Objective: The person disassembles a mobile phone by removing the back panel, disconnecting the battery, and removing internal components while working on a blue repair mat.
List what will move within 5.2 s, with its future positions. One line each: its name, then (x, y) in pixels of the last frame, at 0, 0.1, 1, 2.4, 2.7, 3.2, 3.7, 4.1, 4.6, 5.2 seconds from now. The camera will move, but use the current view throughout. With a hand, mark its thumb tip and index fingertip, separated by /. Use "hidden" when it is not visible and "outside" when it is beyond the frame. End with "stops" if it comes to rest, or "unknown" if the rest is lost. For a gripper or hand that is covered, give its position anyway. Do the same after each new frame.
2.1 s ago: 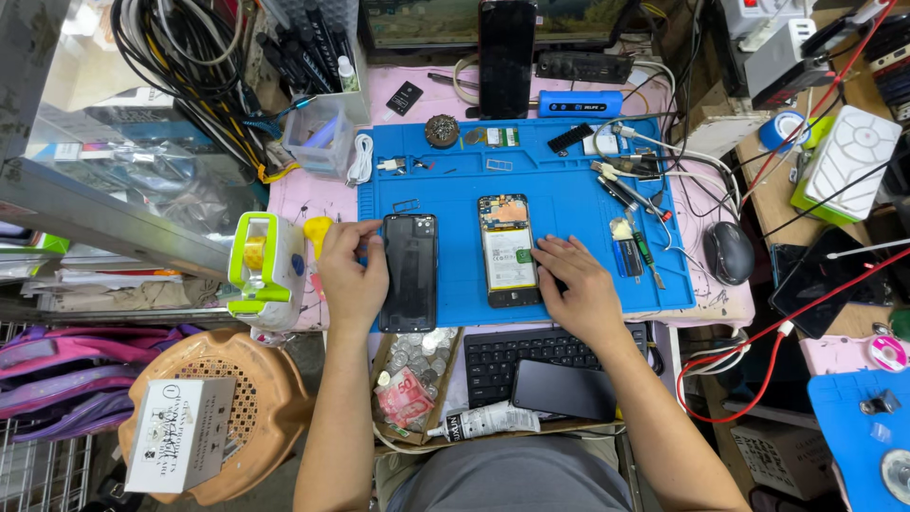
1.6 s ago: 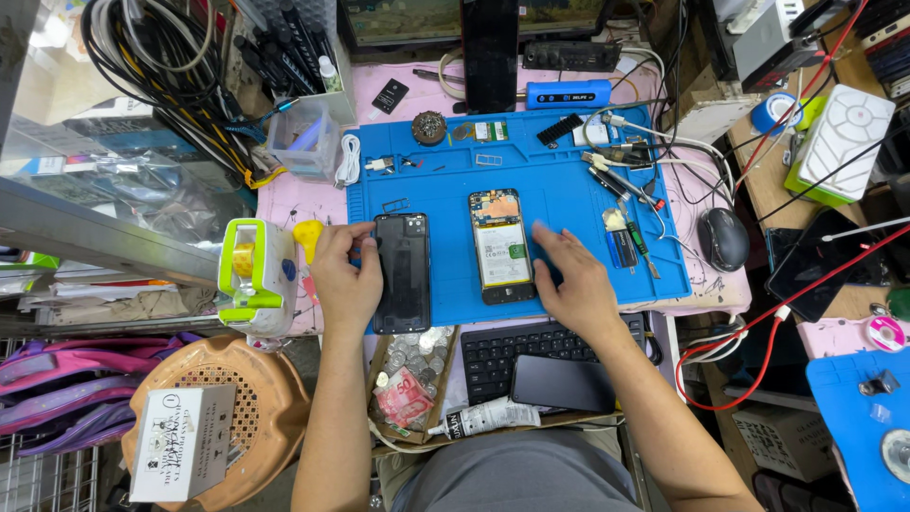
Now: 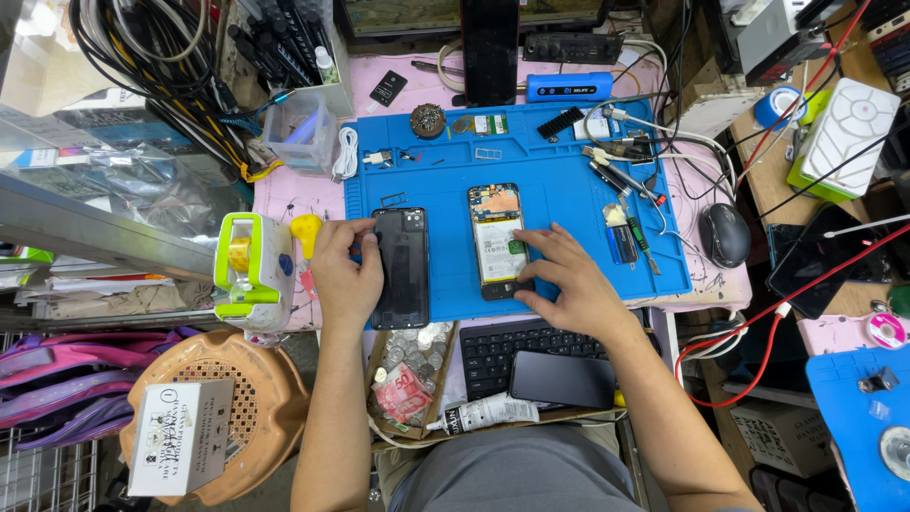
right hand: (519, 298)/(524, 281) (519, 299)/(525, 279) (517, 302)/(530, 282) (534, 229)/(527, 215) (515, 220)/(510, 210) (504, 201)/(510, 203) (515, 236)/(509, 223) (518, 257)/(510, 246) stops

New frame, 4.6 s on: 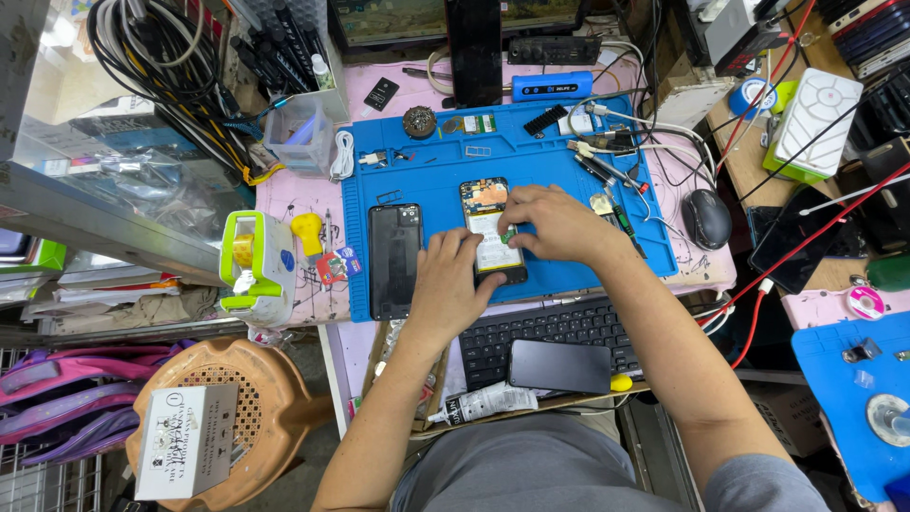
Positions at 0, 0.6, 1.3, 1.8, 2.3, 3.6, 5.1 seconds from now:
left hand: (501, 282)/(479, 240) (503, 283)/(479, 240) (503, 284)/(479, 242) (504, 285)/(480, 241) (503, 281)/(492, 243) (519, 241)/(511, 241) (489, 253)/(494, 230)
right hand: (514, 249)/(504, 236) (515, 243)/(504, 233) (513, 247)/(504, 240) (518, 239)/(501, 229) (507, 234)/(507, 233) (544, 219)/(513, 181) (513, 266)/(508, 237)

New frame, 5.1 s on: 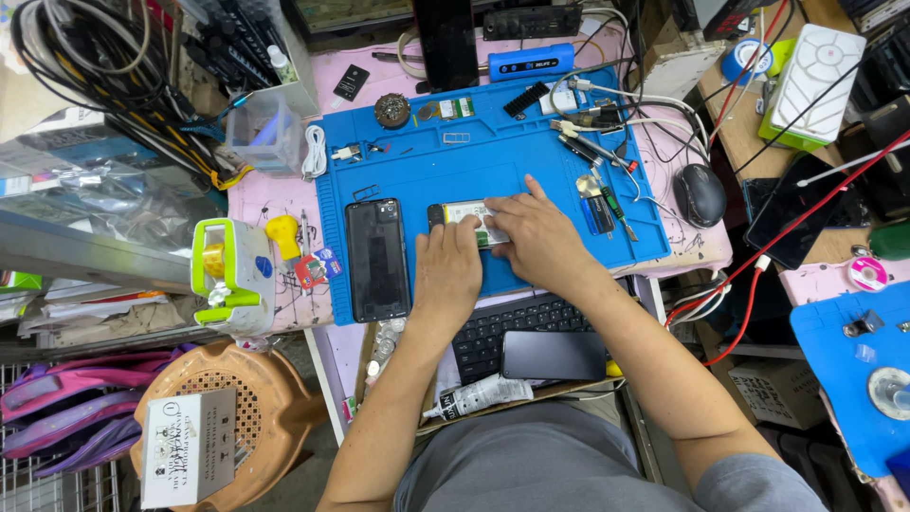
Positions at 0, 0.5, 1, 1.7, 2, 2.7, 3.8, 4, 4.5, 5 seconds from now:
left hand: (469, 244)/(472, 219) (462, 254)/(473, 229) (458, 261)/(471, 231) (477, 268)/(472, 262) (479, 277)/(472, 254) stops
right hand: (497, 255)/(490, 224) (506, 240)/(500, 242) (500, 248)/(492, 244) (498, 256)/(492, 242) (484, 246)/(482, 238) (493, 247)/(487, 225) (485, 260)/(479, 238) (489, 250)/(487, 242) (492, 247)/(489, 229) (489, 246)/(486, 210)

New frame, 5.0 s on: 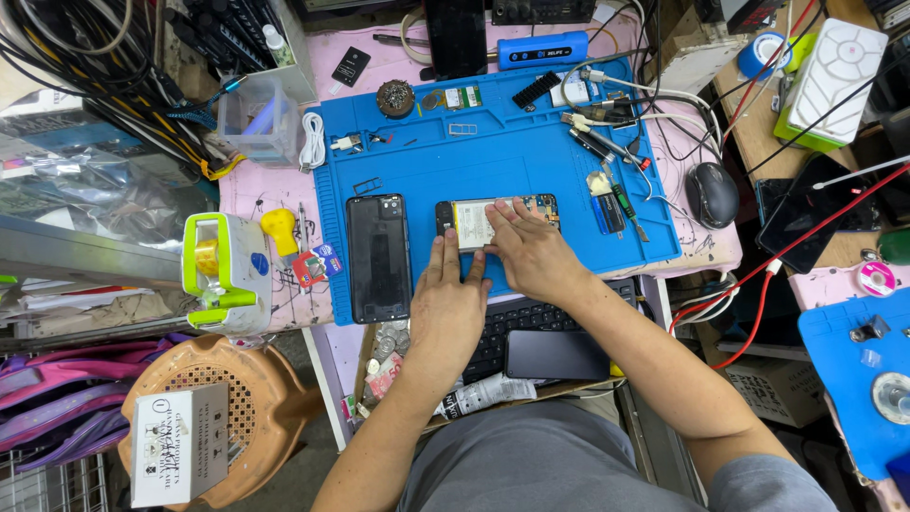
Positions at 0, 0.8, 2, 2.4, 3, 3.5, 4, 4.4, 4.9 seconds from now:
green squeeze bottle with red nozzle: (896, 247) (896, 247) (896, 247) (896, 247) (896, 247) outside outside (666, 275) (562, 269)
left hand: (489, 282)/(477, 252) (489, 286)/(481, 254) (481, 246)/(455, 196) (501, 257)/(474, 215) (498, 219)/(503, 200) (503, 217)/(516, 202) (500, 221)/(505, 200) (502, 222)/(508, 203) (497, 229)/(507, 202)
right hand: (495, 244)/(493, 208) (496, 245)/(493, 209) (507, 241)/(507, 236) (513, 208)/(511, 199) (727, 225)/(742, 210) outside outside (650, 286)/(685, 247) (552, 282)/(563, 237)

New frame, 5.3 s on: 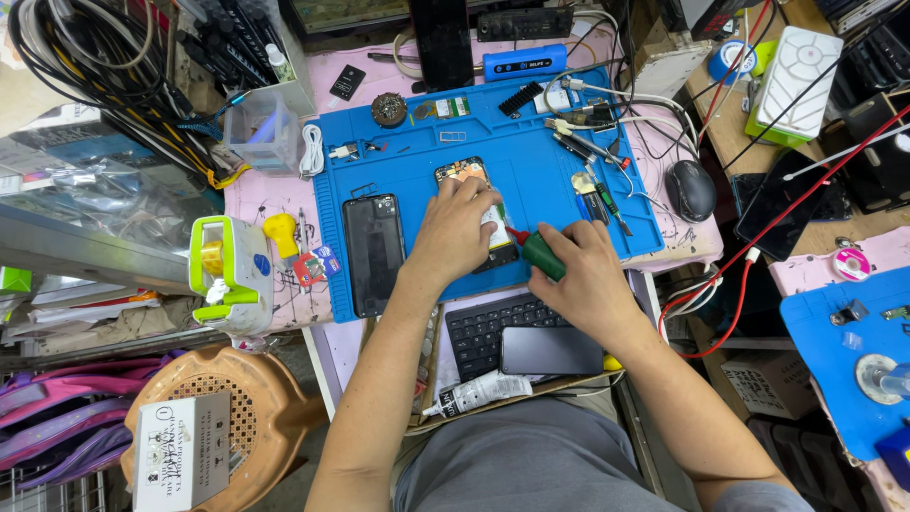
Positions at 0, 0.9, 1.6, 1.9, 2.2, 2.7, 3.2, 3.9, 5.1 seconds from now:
green squeeze bottle with red nozzle: (545, 256) (555, 255) (564, 220) (551, 223) (543, 216) (539, 210) (532, 210) (527, 215) (896, 277)
left hand: (490, 229)/(499, 202) (490, 231)/(499, 204) (499, 256)/(491, 231) (488, 266)/(485, 237) (488, 267)/(486, 237) (490, 267)/(485, 239) (489, 266)/(484, 238) (489, 266)/(486, 237) (493, 270)/(492, 241)
right hand: (538, 270)/(541, 225) (545, 267)/(554, 221) (549, 235)/(567, 193) (540, 242)/(545, 196) (537, 238)/(528, 194) (534, 232)/(520, 193) (533, 235)/(510, 196) (542, 241)/(509, 202) (859, 285)/outside

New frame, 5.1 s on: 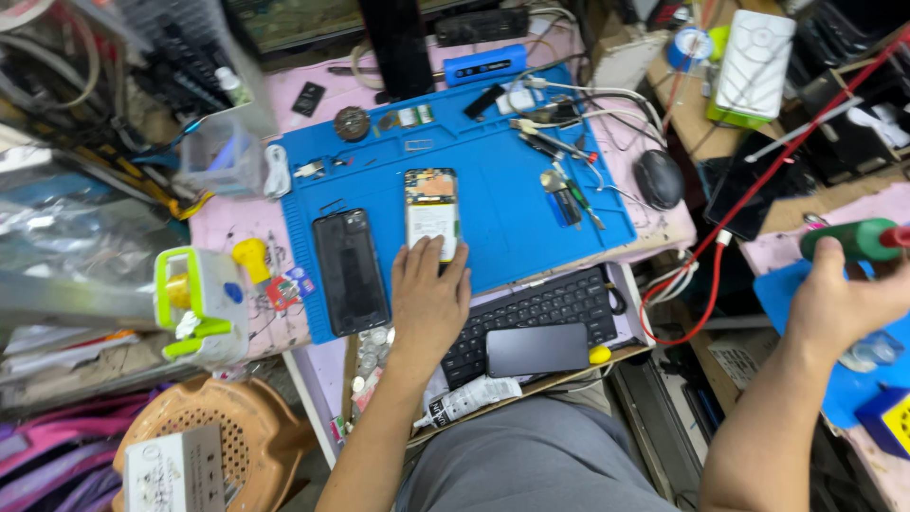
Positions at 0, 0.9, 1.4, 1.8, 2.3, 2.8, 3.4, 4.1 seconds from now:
opened phone with exposed battery: (431, 223) (427, 225) (425, 223) (427, 222) (427, 223) (426, 220) (430, 218) (446, 212)
green squeeze bottle with red nozzle: (850, 243) (840, 193) (836, 189) (850, 190) stops
left hand: (467, 273)/(463, 244) (462, 274)/(458, 245) (461, 273)/(457, 244) (464, 275)/(461, 246) (462, 276)/(462, 249) (458, 241)/(433, 239) (456, 215)/(447, 223) (468, 222)/(451, 233)
right hand: (823, 251)/(872, 236) (821, 204)/(846, 197) (797, 207)/(870, 178) (872, 223)/(864, 221) (458, 206)/(465, 206) (453, 205)/(460, 207) (448, 199)/(462, 212) (477, 156)/(426, 177)

